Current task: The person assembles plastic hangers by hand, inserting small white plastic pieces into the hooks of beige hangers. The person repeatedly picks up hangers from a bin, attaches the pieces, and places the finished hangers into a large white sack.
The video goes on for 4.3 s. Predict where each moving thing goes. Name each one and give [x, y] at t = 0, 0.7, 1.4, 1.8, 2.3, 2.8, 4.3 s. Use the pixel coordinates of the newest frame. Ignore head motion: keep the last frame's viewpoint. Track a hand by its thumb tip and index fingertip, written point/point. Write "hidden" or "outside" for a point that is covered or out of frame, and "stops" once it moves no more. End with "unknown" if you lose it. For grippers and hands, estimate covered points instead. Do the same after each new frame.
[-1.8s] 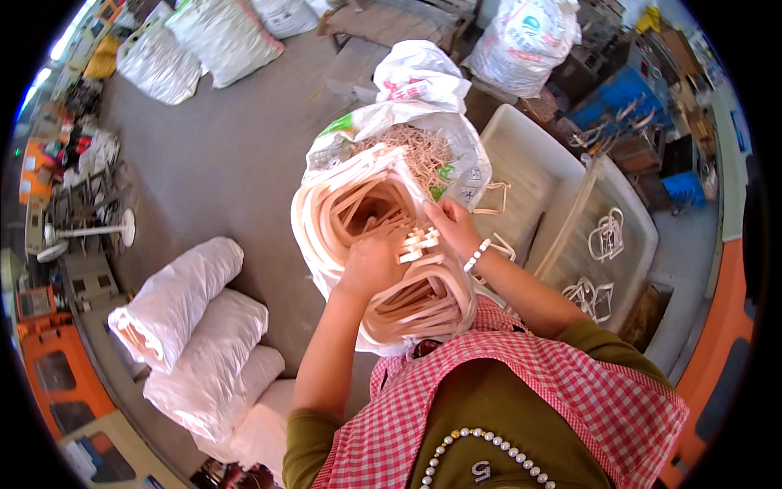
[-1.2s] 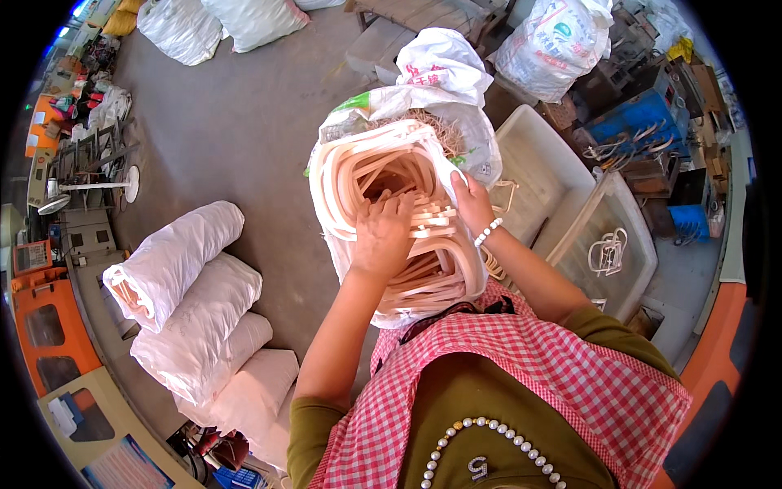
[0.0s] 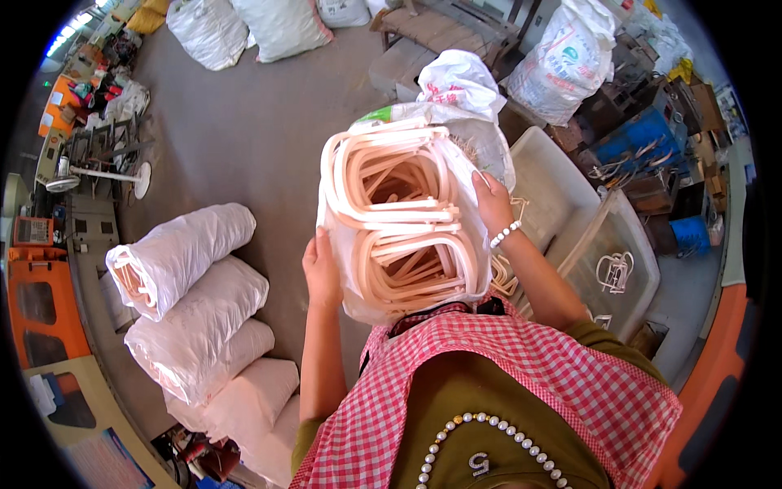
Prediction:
white sack filled with beige hangers: [402, 222] [379, 235] [378, 229] [378, 225] [380, 223] [387, 223] [377, 224]
bunch of beige plastic hangers: hidden [361, 187] [365, 178] [366, 180] [370, 179] [360, 187] [386, 184]
left hand: [317, 230]/[335, 235] [293, 260]/[311, 270] [304, 254]/[318, 271] [309, 249]/[320, 268] [310, 246]/[323, 263] [317, 240]/[327, 256] [399, 210]/[395, 193]
right hand: [476, 172]/[470, 175] [438, 188]/[441, 188] [341, 198]/[367, 180] [347, 195]/[360, 182] [347, 184]/[362, 169] [352, 227]/[366, 196] [394, 192]/[397, 165]

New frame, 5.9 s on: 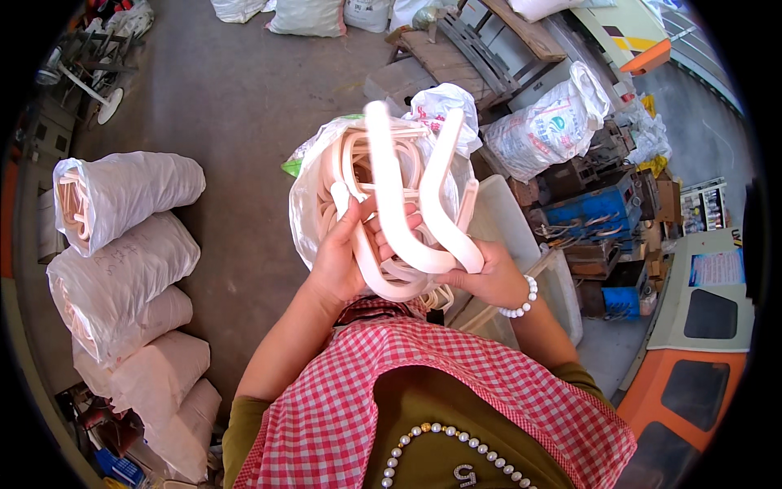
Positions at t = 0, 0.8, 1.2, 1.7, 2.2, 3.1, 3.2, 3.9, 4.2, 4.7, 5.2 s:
white sack filled with beige hangers: [373, 210] [373, 210] [373, 210] [378, 208] [382, 206] [376, 209] [376, 209] [376, 208] [374, 208] [379, 207] [352, 190]
bunch of beige plastic hangers: [409, 232] [383, 247] [427, 210] [415, 195] [418, 175] [425, 226] [414, 223] [395, 212] [389, 212] [385, 210] [358, 190]
left hand: [348, 197]/[389, 192] [371, 200]/[390, 196] [439, 206]/[422, 172] [340, 153]/[334, 128] [318, 125]/[311, 129] [323, 133]/[315, 135] [324, 133]/[315, 135] [329, 137]/[320, 139] [330, 147]/[317, 143] [315, 225]/[301, 224] [268, 201]/[286, 206]
right hand: [439, 278]/[434, 254] [433, 314]/[416, 231] [403, 278]/[398, 241] [428, 231]/[425, 210] [427, 208]/[421, 199] [412, 195]/[403, 211] [402, 185]/[395, 199] [384, 190]/[398, 163] [370, 178]/[379, 153] [440, 188]/[454, 178] [432, 180]/[424, 191]

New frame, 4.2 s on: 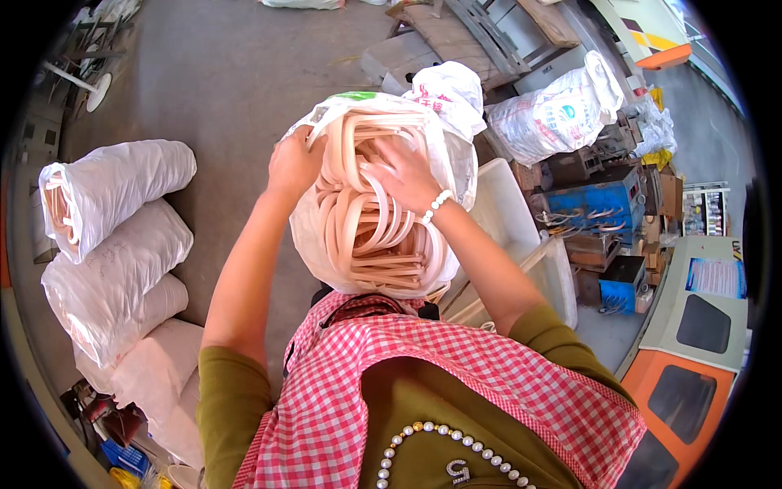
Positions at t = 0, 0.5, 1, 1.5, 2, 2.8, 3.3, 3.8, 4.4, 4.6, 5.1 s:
white sack filled with beige hangers: [373, 202] [378, 198] [351, 181] [349, 221] [345, 219] [341, 210] [309, 217] [310, 195] stops
bunch of beige plastic hangers: [389, 210] [384, 207] [356, 185] [349, 235] [335, 241] [339, 218] [289, 253] [299, 203] [307, 187] [318, 188] [313, 177]
left hand: [325, 138]/[311, 131] [308, 223]/[294, 220] [257, 202]/[276, 204] [302, 263]/[299, 264] [271, 294]/[271, 277] [288, 263]/[288, 254] [252, 285]/[254, 268] [250, 240]/[252, 241] [349, 202]/[329, 165] [353, 196]/[339, 159] [345, 185]/[332, 155]
right hand: [369, 172]/[380, 143] [445, 183]/[460, 172] [436, 173]/[427, 183] [389, 217]/[388, 213] [438, 222]/[433, 208] [407, 204]/[404, 197] [424, 213]/[418, 192] [371, 171]/[371, 163] [382, 192]/[400, 189] [388, 215]/[398, 211] [355, 154]/[381, 154]

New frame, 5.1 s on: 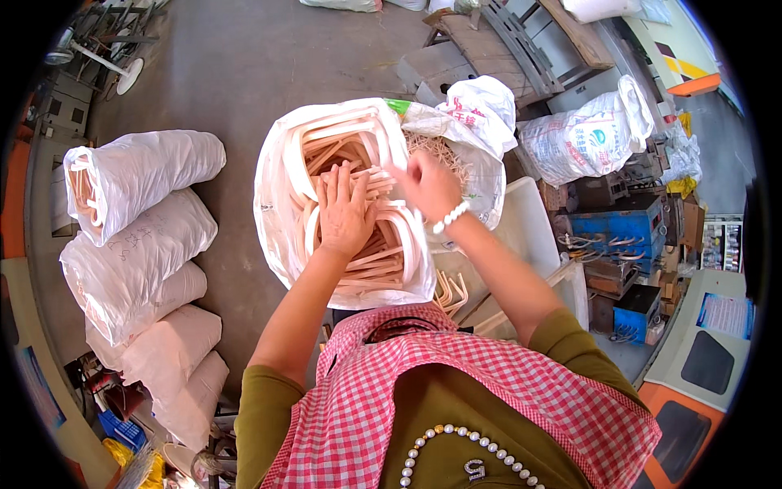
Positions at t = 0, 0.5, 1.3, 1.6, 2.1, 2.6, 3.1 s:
white sack filled with beige hangers: [342, 204] [353, 206] [355, 203] [352, 214] [337, 236] [348, 236] [334, 228]
bunch of beige plastic hangers: [345, 196] [348, 211] [348, 211] [337, 232] [291, 300] [308, 263] [281, 284]
left hand: [375, 200]/[364, 170] [372, 166]/[355, 132] [292, 214]/[264, 210] [290, 249]/[296, 252] [281, 294]/[282, 277] [302, 273]/[304, 265] [281, 277]/[284, 264]
right hand: [387, 173]/[412, 174] [371, 122]/[374, 123] [432, 189]/[424, 188] [425, 195]/[419, 197] [425, 247]/[425, 231] [413, 236]/[415, 223] [422, 246]/[422, 230]

